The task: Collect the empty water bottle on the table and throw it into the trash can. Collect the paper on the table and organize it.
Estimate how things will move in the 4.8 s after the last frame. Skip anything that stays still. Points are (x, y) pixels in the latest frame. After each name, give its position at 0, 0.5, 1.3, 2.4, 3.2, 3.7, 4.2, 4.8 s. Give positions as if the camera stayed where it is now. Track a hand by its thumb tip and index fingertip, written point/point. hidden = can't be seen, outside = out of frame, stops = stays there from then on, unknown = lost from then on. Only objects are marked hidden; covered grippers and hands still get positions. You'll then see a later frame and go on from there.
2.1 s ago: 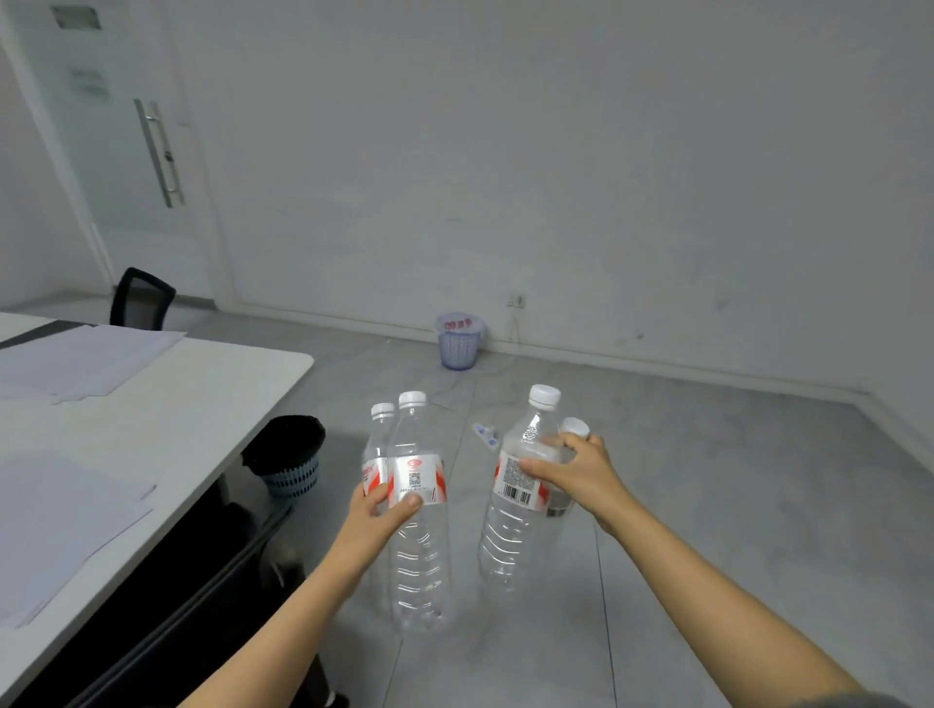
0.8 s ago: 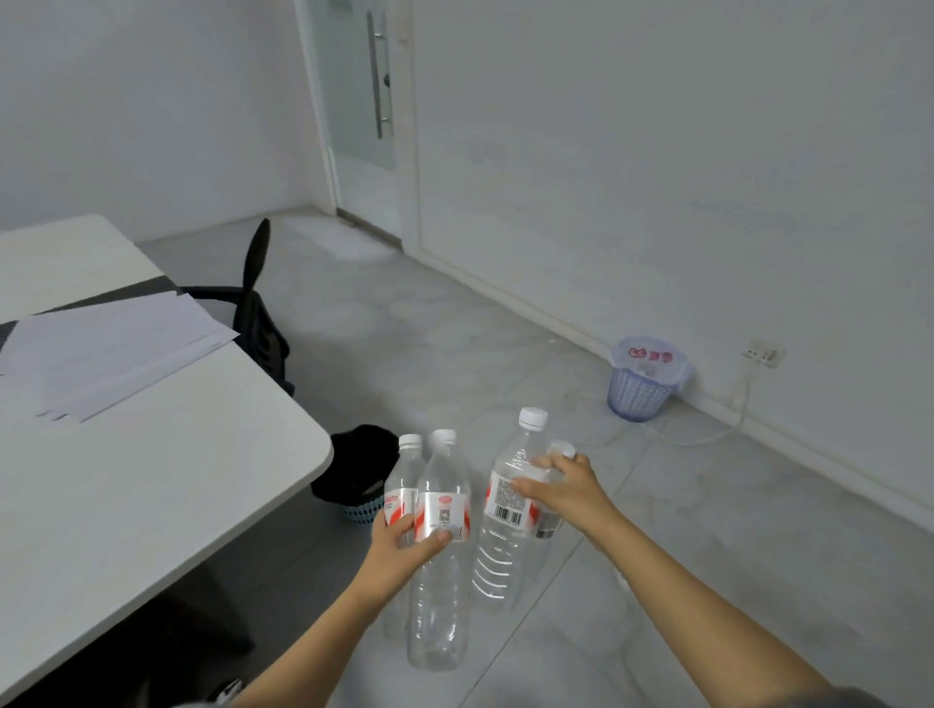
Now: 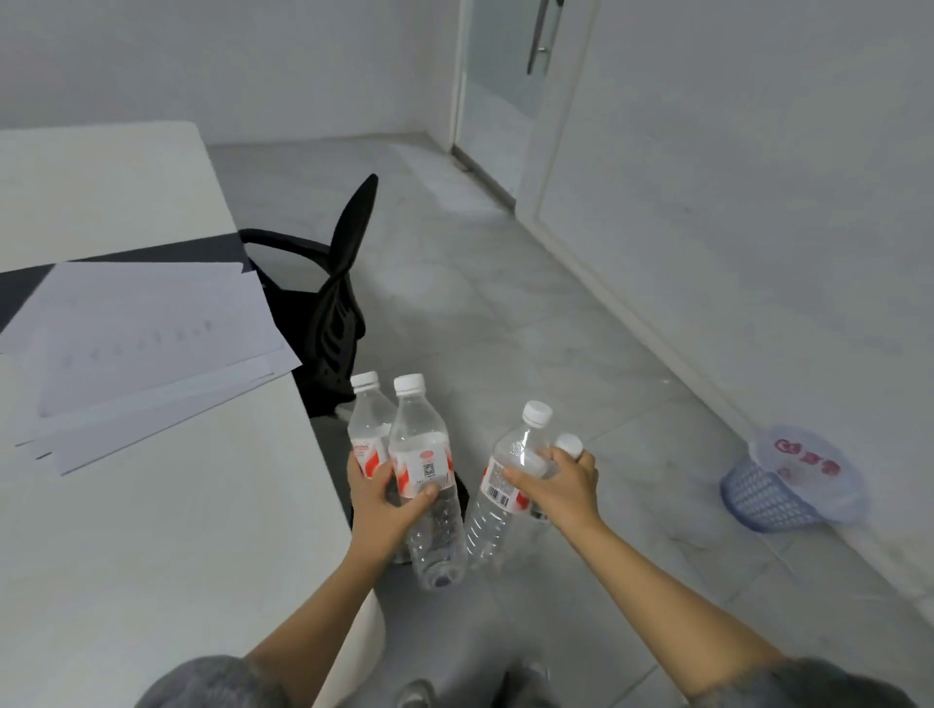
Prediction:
pair of empty plastic water bottles: (409, 477) (383, 455) (383, 514) (371, 491) stops
pair of empty plastic water bottles: (512, 488) (475, 387) (437, 448) (433, 411) stops
stack of paper with handwritten word list: (146, 350) (146, 350) (146, 350) (146, 350) (146, 350) (157, 343) (173, 359) (183, 376)
left hand: (436, 487)/(418, 454) (431, 425)/(389, 408) (424, 476)/(385, 472) (383, 333)/(360, 325) (222, 492)/(205, 491) (158, 439)/(152, 455) (163, 391)/(105, 428) (153, 400)/(101, 435)
right hand: (500, 469)/(530, 453) (458, 391)/(479, 392) (420, 457)/(437, 455) (428, 312)/(443, 290) (296, 366)/(282, 330) (241, 366)/(215, 346) (197, 319)/(178, 306) (221, 303)/(213, 296)

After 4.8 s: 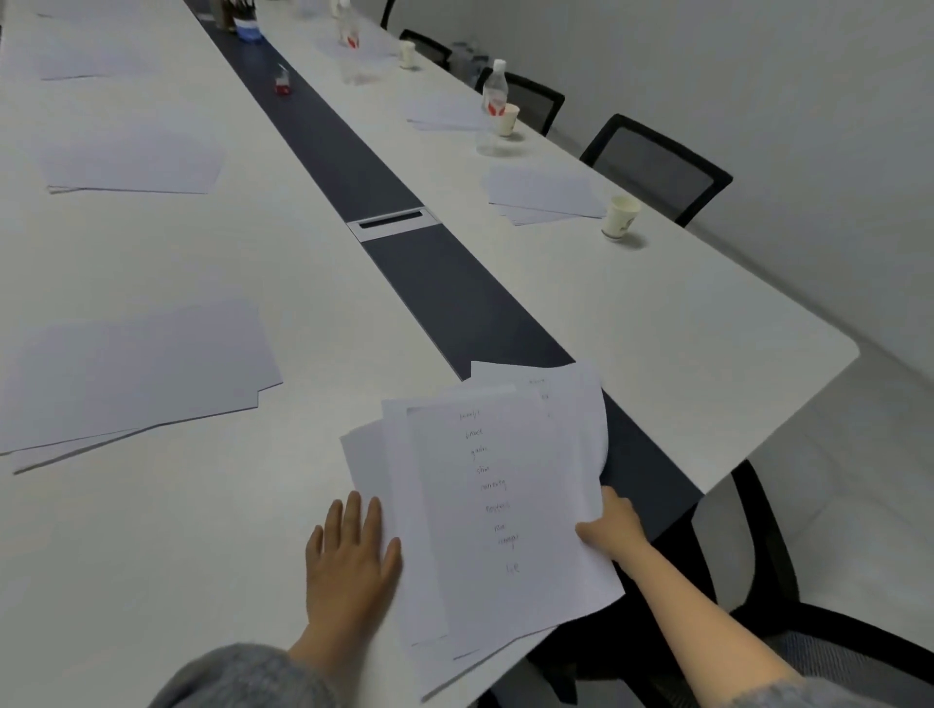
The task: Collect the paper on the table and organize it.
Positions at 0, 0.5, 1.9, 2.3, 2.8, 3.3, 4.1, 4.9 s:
stack of paper with handwritten word list: (489, 504) (441, 568) (445, 606) (429, 528) (386, 491) (305, 613) (247, 577) outside
left hand: (391, 540)/(371, 492) (356, 538)/(333, 511) (376, 653)/(365, 619) (367, 621)/(350, 556) (259, 604)/(281, 538) (206, 631)/(231, 534) (148, 573)/(175, 564) outside
right hand: (577, 526)/(589, 505) (515, 623)/(507, 589) (508, 641)/(511, 617) (523, 614)/(523, 580) (451, 562)/(453, 538) (407, 612)/(392, 555) (359, 626)/(340, 636) outside

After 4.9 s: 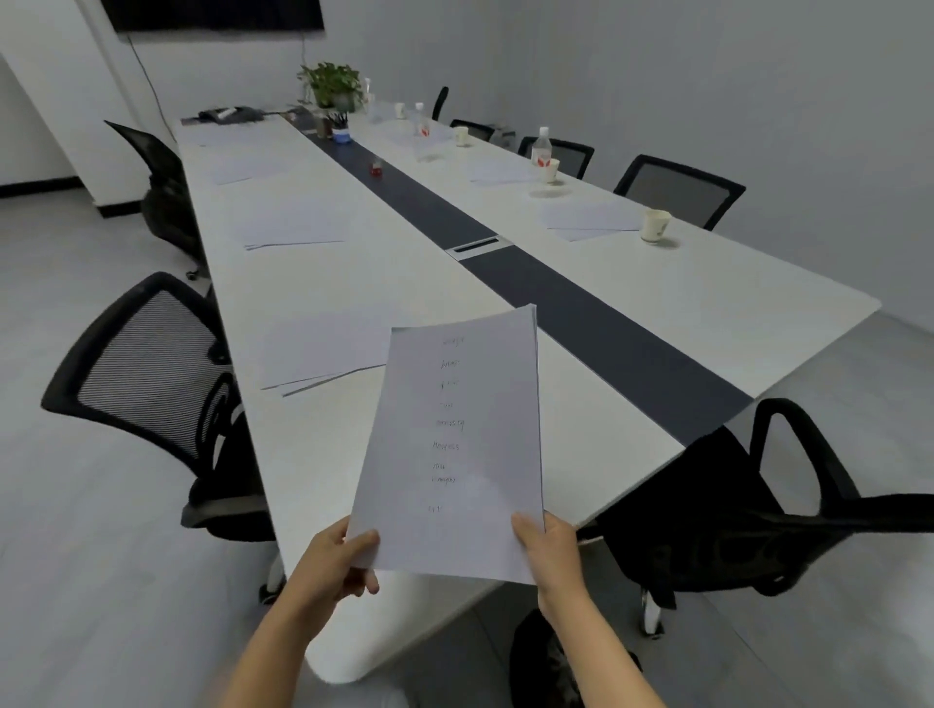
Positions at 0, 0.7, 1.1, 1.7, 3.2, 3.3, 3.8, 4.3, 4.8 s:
stack of paper with handwritten word list: (455, 445) (352, 393) (378, 380) (398, 346) (330, 371) (328, 367) (313, 293) (279, 286) (262, 295)
loose pile of white paper: (324, 347) (324, 347) (324, 347) (316, 341) (326, 389) (322, 386) hidden hidden hidden
left hand: (376, 533)/(387, 531) (193, 455)/(204, 467) (217, 410)/(225, 417) (277, 389)/(288, 386) (293, 360)/(296, 363) (287, 362)/(293, 371) (261, 309)/(281, 316) (243, 270)/(269, 262) (222, 264)/(258, 260)
right hand: (513, 519)/(496, 507) (348, 466)/(352, 462) (363, 439)/(360, 435) (377, 395)/(388, 399) (348, 422)/(359, 416) (343, 421)/(357, 416) (320, 305)/(356, 316) (301, 281)/(334, 278) (318, 294)/(326, 276)

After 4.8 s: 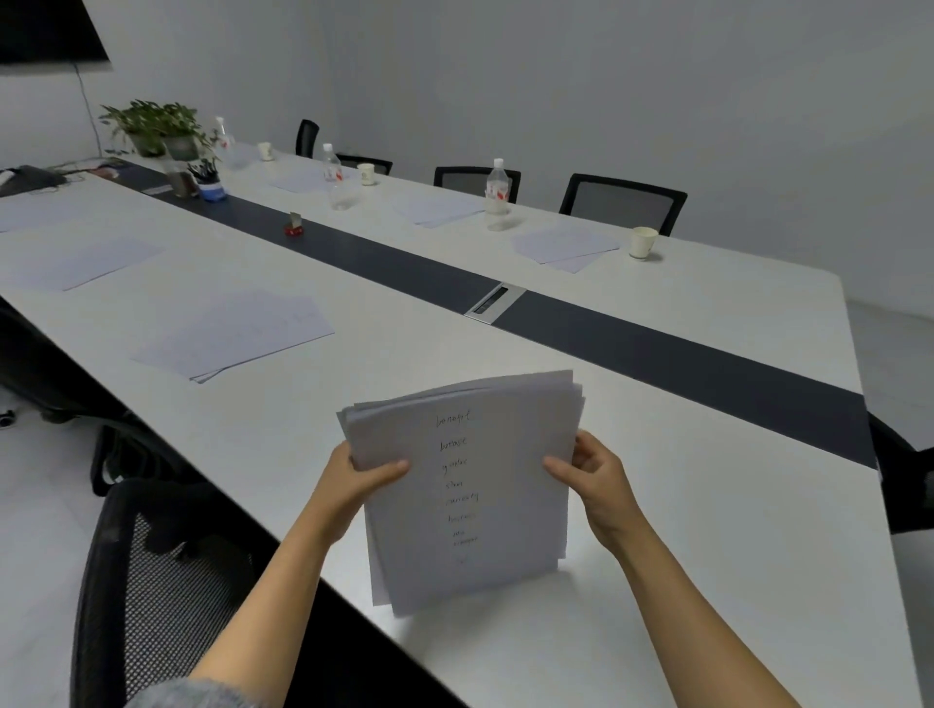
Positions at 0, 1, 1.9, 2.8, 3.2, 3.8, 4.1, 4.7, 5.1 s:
stack of paper with handwritten word list: (464, 493) (461, 490) (218, 480) outside outside (220, 294) (265, 312) (215, 332) (224, 342)
loose pile of white paper: (241, 331) (241, 331) (241, 331) (241, 331) (241, 331) (241, 331) (241, 331) (228, 344) (229, 360)
left hand: (420, 478)/(411, 434) (411, 483)/(406, 451) (166, 606)/(181, 544) outside outside outside/(14, 302) (101, 304)/(112, 308) (173, 323)/(177, 327) (182, 331)/(177, 337)
right hand: (537, 458)/(542, 430) (523, 484)/(521, 474) (304, 456)/(298, 456) outside outside (212, 334)/(233, 333) (243, 349)/(263, 355) (226, 362)/(225, 367) (237, 369)/(262, 367)

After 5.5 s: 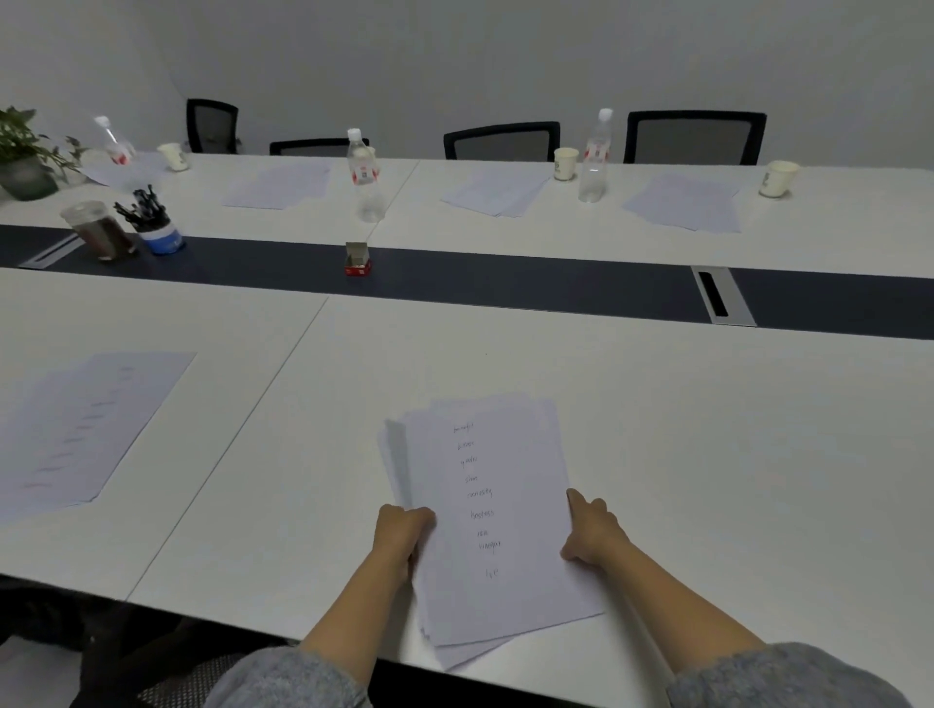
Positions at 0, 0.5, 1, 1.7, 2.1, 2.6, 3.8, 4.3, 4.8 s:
stack of paper with handwritten word list: (493, 518) (483, 520) (458, 468) (440, 482) (434, 497) (422, 505) (363, 467) (217, 502) outside
left hand: (436, 522)/(427, 525) (429, 519)/(433, 492) (395, 487)/(393, 438) (360, 496)/(363, 454) (356, 514)/(354, 463) (352, 518)/(356, 482) (270, 490)/(279, 472) (148, 615)/(149, 582) outside
right hand: (567, 547)/(570, 491) (545, 537)/(569, 496) (525, 489)/(519, 439) (505, 473)/(497, 425) (509, 471)/(492, 400) (545, 416)/(501, 395) (454, 469)/(457, 473) (317, 504)/(333, 523) outside

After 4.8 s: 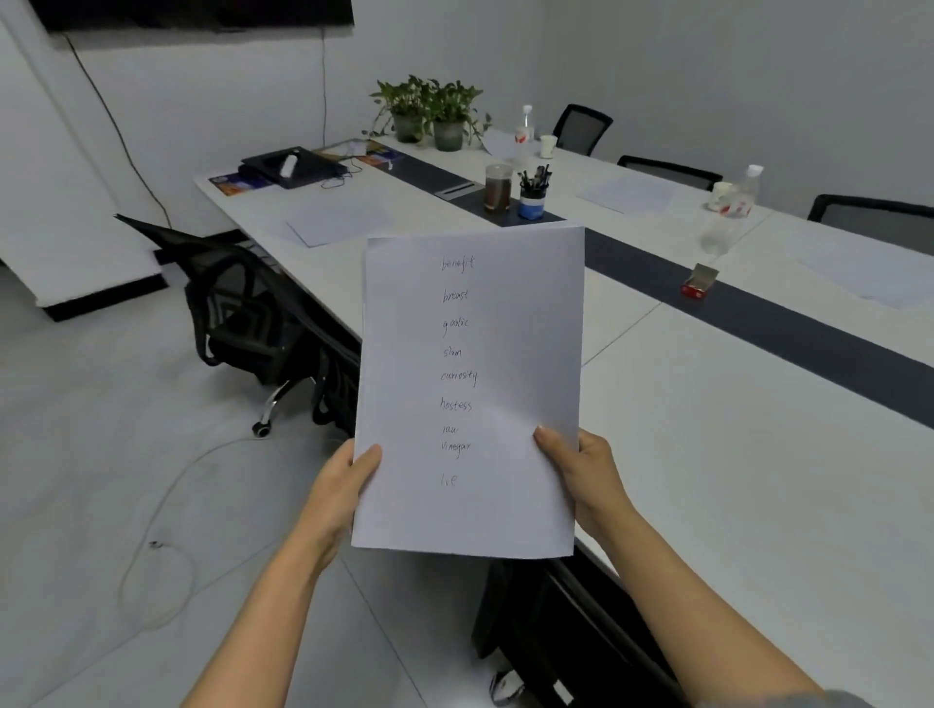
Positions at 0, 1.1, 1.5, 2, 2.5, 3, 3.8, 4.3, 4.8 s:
stack of paper with handwritten word list: (470, 391) (518, 304) (463, 336) (449, 334) (443, 335) (458, 234) (437, 251) stops
loose pile of white paper: (565, 332) (565, 332) (565, 332) (414, 290) (409, 278) hidden hidden hidden hidden
left hand: (381, 447)/(392, 438) (396, 300)/(401, 301) (388, 305)/(390, 311) (409, 317)/(410, 325) (401, 326)/(410, 323) (406, 256)/(407, 250) (406, 231)/(418, 226) (413, 243)/(424, 236) (415, 252)/(419, 251)
right hand: (531, 431)/(522, 437) (527, 326)/(531, 327) (492, 346)/(501, 357) (477, 357)/(495, 362) (466, 352)/(487, 360) (465, 233)/(484, 245) (465, 255)/(478, 252) (472, 261)/(480, 257) (468, 268)/(466, 261)

